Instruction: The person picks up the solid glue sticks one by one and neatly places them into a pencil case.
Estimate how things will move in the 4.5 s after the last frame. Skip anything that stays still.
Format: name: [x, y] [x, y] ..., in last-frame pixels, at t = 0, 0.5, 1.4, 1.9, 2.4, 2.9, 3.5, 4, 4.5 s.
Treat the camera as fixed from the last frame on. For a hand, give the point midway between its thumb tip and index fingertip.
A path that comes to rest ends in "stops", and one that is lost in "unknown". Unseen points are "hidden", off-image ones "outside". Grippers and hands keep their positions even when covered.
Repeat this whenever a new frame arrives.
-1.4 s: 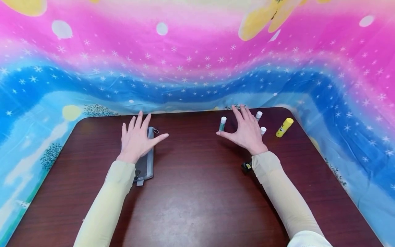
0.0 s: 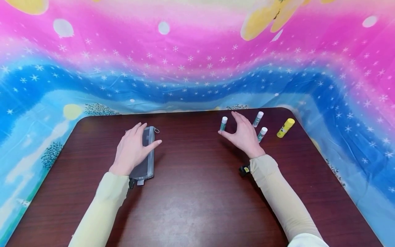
gray mesh zipper pencil case: [145, 161] [145, 161] [145, 161] [145, 161] [145, 161] [137, 150] [137, 149] [139, 147] [144, 144]
left hand: [153, 133] [153, 138] [153, 148] [153, 157] [153, 170] [149, 169] [147, 166] [147, 162] [151, 158]

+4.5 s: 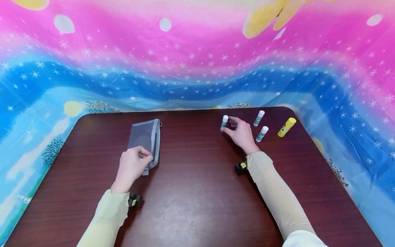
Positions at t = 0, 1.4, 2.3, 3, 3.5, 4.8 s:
gray mesh zipper pencil case: [144, 142] [166, 134] [167, 134] [167, 135] [167, 134] [171, 134]
white and green glue stick: [224, 123] [224, 123] [223, 122] [219, 121] [215, 119] [204, 119]
left hand: [151, 157] [167, 145] [171, 145] stops
right hand: [227, 122] [226, 124] [224, 123] [221, 122] [216, 120] [206, 119]

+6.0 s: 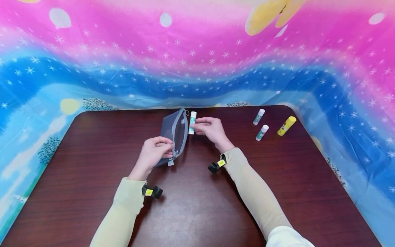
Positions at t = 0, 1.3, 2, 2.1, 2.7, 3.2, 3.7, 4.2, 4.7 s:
white and green glue stick: [193, 123] [189, 128] [164, 130] stops
right hand: [195, 123] [191, 128] [191, 126] [192, 125] [194, 123] [199, 119] [205, 117] [211, 113] [219, 110]

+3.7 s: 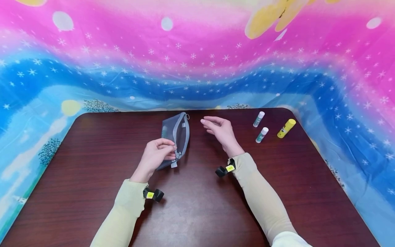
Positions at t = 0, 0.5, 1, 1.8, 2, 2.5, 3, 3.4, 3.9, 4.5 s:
right hand: [205, 119] [211, 115] [219, 112] [239, 103] [244, 103] [257, 100] [270, 101] [274, 106] [273, 113] [274, 119]

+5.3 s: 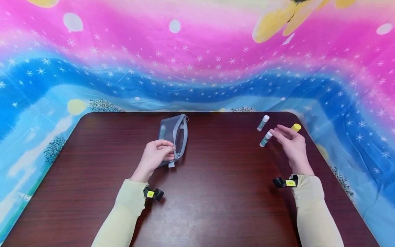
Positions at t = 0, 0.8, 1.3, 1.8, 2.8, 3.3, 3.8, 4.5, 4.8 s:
white and green glue stick: [266, 139] [266, 139] [266, 139] [266, 139] [267, 137] [266, 137] [265, 135] [257, 133] [256, 132]
right hand: [278, 128] [272, 134] [269, 138] [268, 140] [270, 138] [269, 138] [267, 136] [260, 135] [258, 134]

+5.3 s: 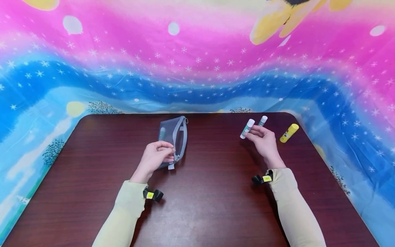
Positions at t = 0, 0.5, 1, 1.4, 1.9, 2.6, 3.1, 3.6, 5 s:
white and green glue stick: [247, 129] [241, 129] [236, 129] [232, 130] [228, 131] [219, 130] [212, 130] [207, 130] [196, 128]
right hand: [249, 130] [243, 131] [237, 131] [233, 132] [229, 133] [221, 132] [213, 132] [209, 131] [198, 129]

